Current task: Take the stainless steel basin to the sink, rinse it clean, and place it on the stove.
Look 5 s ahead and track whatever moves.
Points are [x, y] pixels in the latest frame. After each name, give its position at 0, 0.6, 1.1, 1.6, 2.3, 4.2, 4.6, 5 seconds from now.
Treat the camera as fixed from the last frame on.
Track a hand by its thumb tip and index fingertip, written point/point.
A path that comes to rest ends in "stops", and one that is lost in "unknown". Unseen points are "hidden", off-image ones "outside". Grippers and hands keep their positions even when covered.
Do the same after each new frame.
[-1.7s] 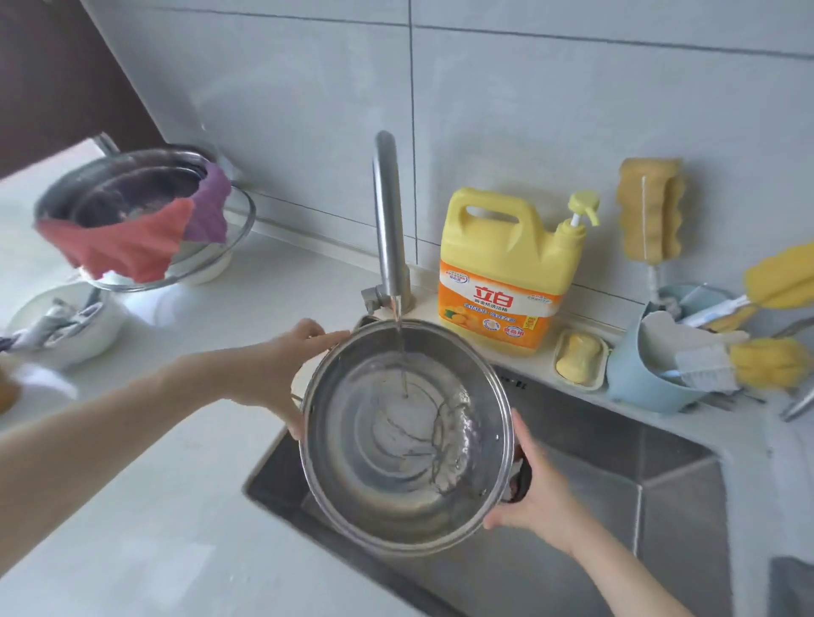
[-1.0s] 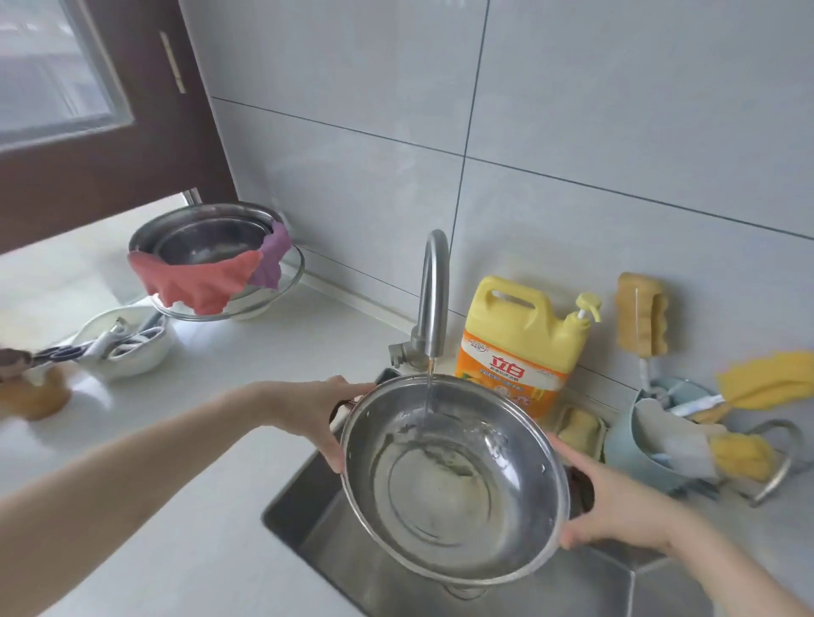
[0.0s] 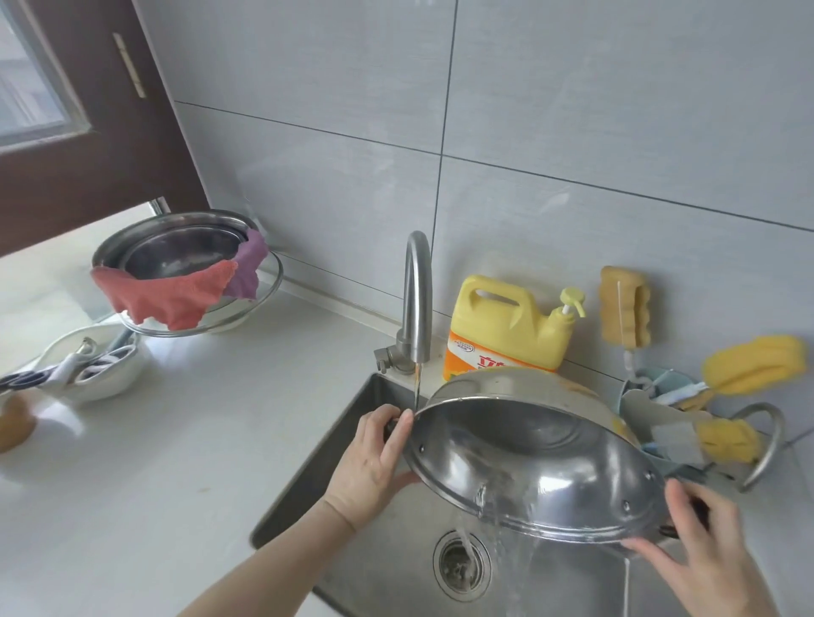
stainless steel basin with black handles: [534, 458] [515, 482] [427, 475] [424, 428] [425, 485] [461, 514] [386, 457] [437, 428]
left hand: [430, 466]/[410, 401] [413, 503]/[426, 385] [334, 422]/[371, 376] [327, 454]/[359, 336] [320, 477]/[370, 385] [344, 507]/[393, 408] unknown
right hand: [630, 516]/[656, 472] [617, 570]/[609, 426] [529, 563]/[499, 466] [502, 525]/[535, 406] [530, 572]/[518, 447] [578, 597]/[551, 461] [464, 568]/[489, 441] [528, 504]/[532, 371]

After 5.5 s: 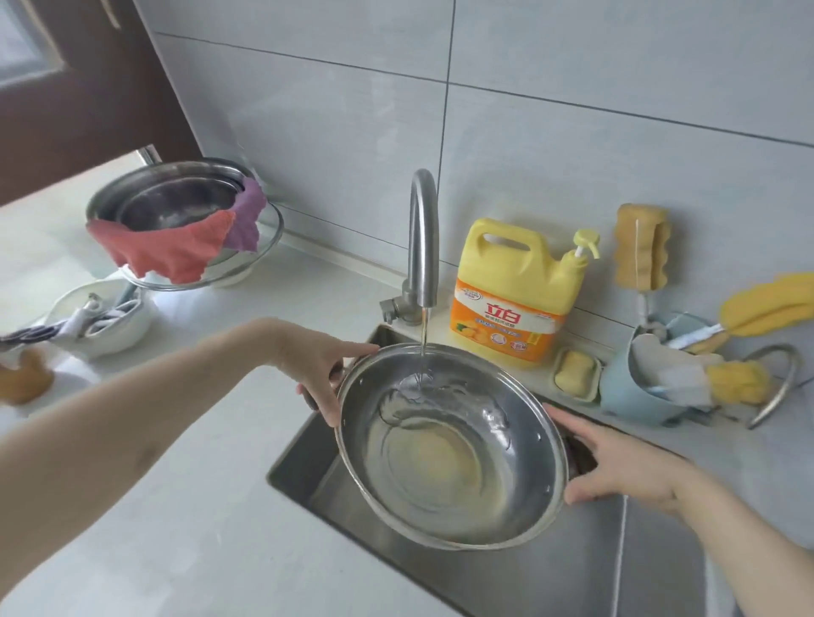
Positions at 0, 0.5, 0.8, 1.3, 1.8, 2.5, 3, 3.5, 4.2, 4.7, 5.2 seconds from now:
stainless steel basin with black handles: [452, 445] [467, 403] [522, 386] [473, 406] [381, 383] [479, 391] [380, 384] [525, 417] [480, 406] [369, 387] [499, 397]
left hand: [336, 425]/[390, 350] [372, 420]/[388, 320] [405, 400]/[395, 338] [381, 423]/[363, 371] [308, 429]/[284, 371] [387, 419]/[373, 348] [304, 415]/[278, 359] [420, 429]/[407, 359] [386, 428]/[368, 352] [293, 422]/[267, 369] [403, 409]/[391, 341]
right hand: [563, 511]/[528, 406] [539, 484]/[580, 390] [623, 443]/[662, 393] [565, 449]/[588, 387] [480, 433]/[473, 342] [559, 459]/[578, 366] [483, 434]/[476, 344] [619, 469]/[625, 413] [574, 495]/[580, 377] [471, 427]/[461, 343] [593, 491]/[598, 376]

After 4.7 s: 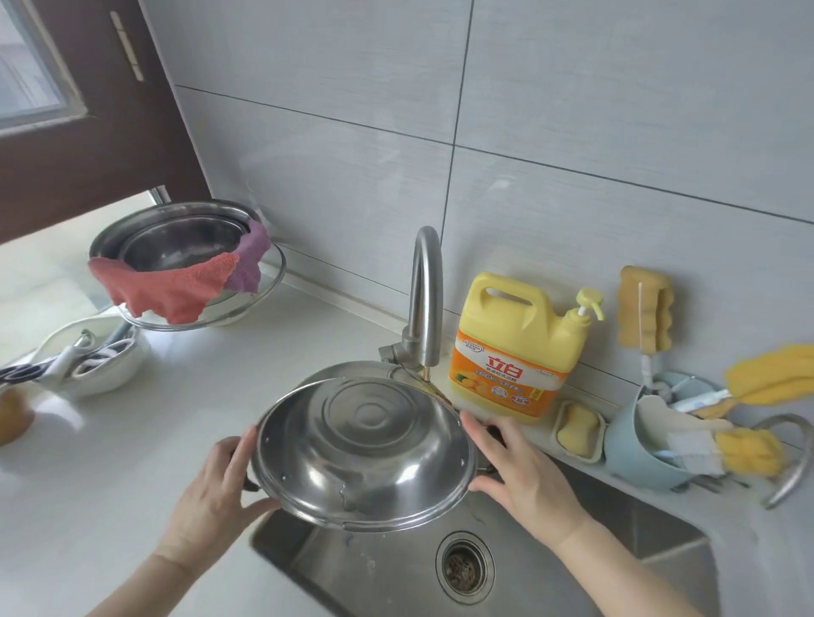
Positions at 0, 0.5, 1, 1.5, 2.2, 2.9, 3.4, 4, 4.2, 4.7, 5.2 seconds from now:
stainless steel basin with black handles: [365, 447] [502, 462] [417, 452] [448, 458] [559, 482] [377, 452] [404, 446] [510, 462] [478, 458] [370, 443] [448, 450]
left hand: [282, 484]/[259, 422] [400, 470]/[390, 397] [332, 491]/[312, 414] [356, 492]/[340, 403] [436, 485]/[432, 394] [292, 493]/[274, 410] [315, 482]/[304, 396] [404, 476]/[399, 387] [380, 490]/[373, 394] [287, 481]/[266, 410] [353, 501]/[343, 393]
right hand: [471, 493]/[463, 404] [603, 572]/[606, 443] [517, 519]/[518, 418] [550, 535]/[559, 432] [691, 559]/[700, 463] [482, 506]/[480, 412] [503, 500]/[510, 410] [612, 599]/[617, 445] [579, 575]/[581, 435] [473, 504]/[471, 403] [546, 505]/[552, 409]

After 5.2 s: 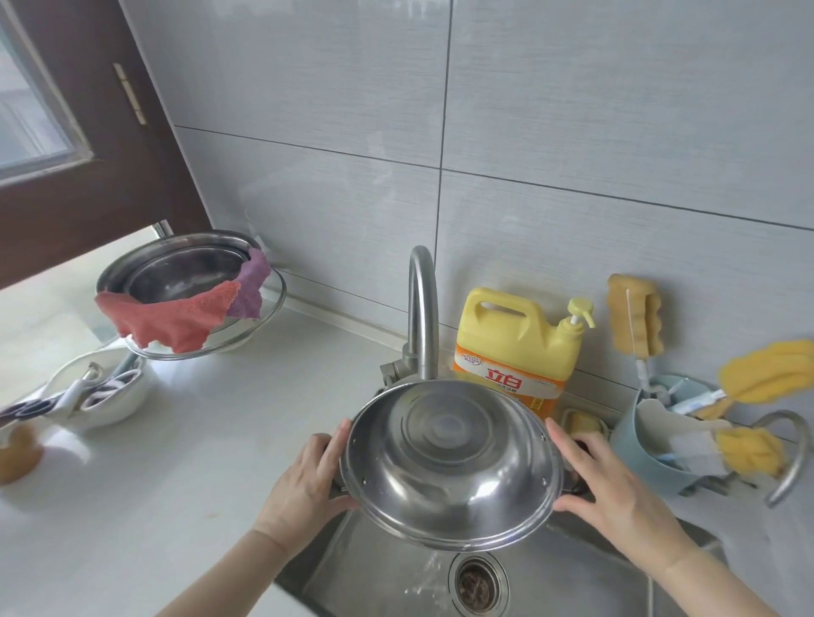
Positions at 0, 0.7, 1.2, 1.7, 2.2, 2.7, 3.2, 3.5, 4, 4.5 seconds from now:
stainless steel basin with black handles: [452, 463] [497, 495] [479, 531] [462, 476] [530, 473] [403, 447] [434, 459] [481, 469] [400, 464] [494, 503]
left hand: [361, 520]/[346, 412] [402, 525]/[401, 421] [364, 527]/[404, 432] [366, 508]/[376, 397] [418, 497]/[399, 413] [327, 481]/[305, 430] [354, 492]/[334, 431] [390, 482]/[373, 423] [327, 502]/[307, 446] [404, 525]/[407, 421]
right hand: [552, 515]/[550, 417] [597, 548]/[591, 438] [595, 582]/[548, 472] [545, 554]/[569, 458] [636, 512]/[643, 460] [508, 506]/[494, 408] [539, 534]/[525, 426] [598, 581]/[574, 436] [510, 532]/[491, 429] [589, 549]/[585, 440]

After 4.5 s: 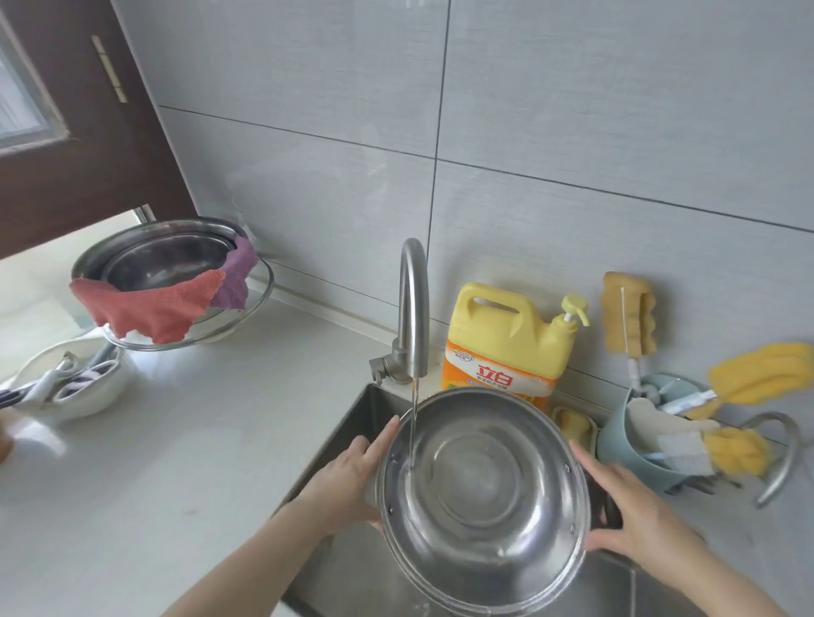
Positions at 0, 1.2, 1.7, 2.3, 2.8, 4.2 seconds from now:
stainless steel basin with black handles: [482, 501] [464, 489] [440, 481] [490, 498] [530, 509] hidden
left hand: [390, 523]/[395, 417] [343, 513]/[378, 405] [341, 479]/[380, 375] [375, 493]/[364, 439] [403, 496]/[389, 438] [372, 432]/[371, 424]
right hand: [576, 548]/[576, 439] [580, 510]/[536, 397] [522, 565]/[541, 455] [618, 577]/[631, 523] [667, 611]/[696, 545] unknown

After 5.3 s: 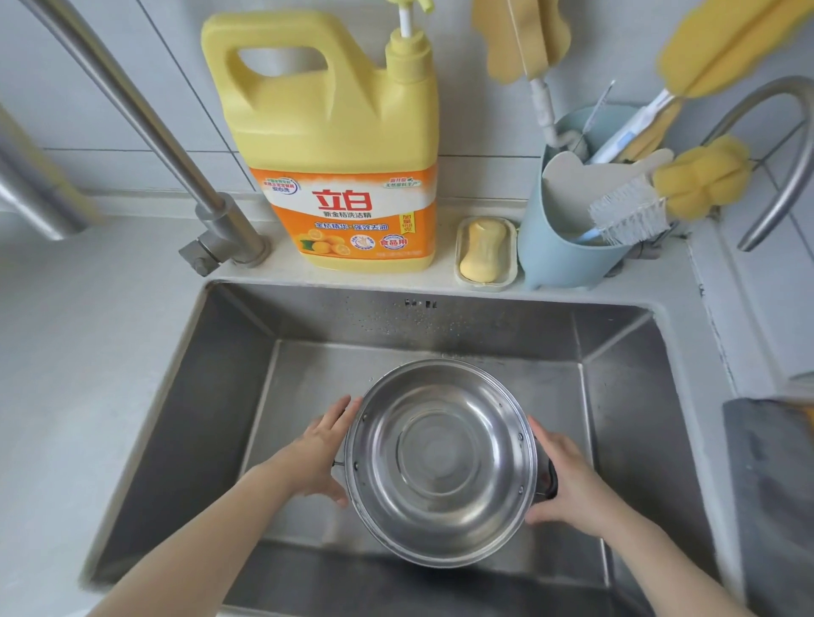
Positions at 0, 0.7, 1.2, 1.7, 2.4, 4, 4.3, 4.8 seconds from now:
stainless steel basin with black handles: [440, 462] [436, 445] hidden hidden [589, 356] hidden hidden hidden
left hand: [346, 504]/[358, 392] [339, 506]/[313, 361] unknown
right hand: [523, 528]/[525, 414] [548, 513]/[560, 372] unknown

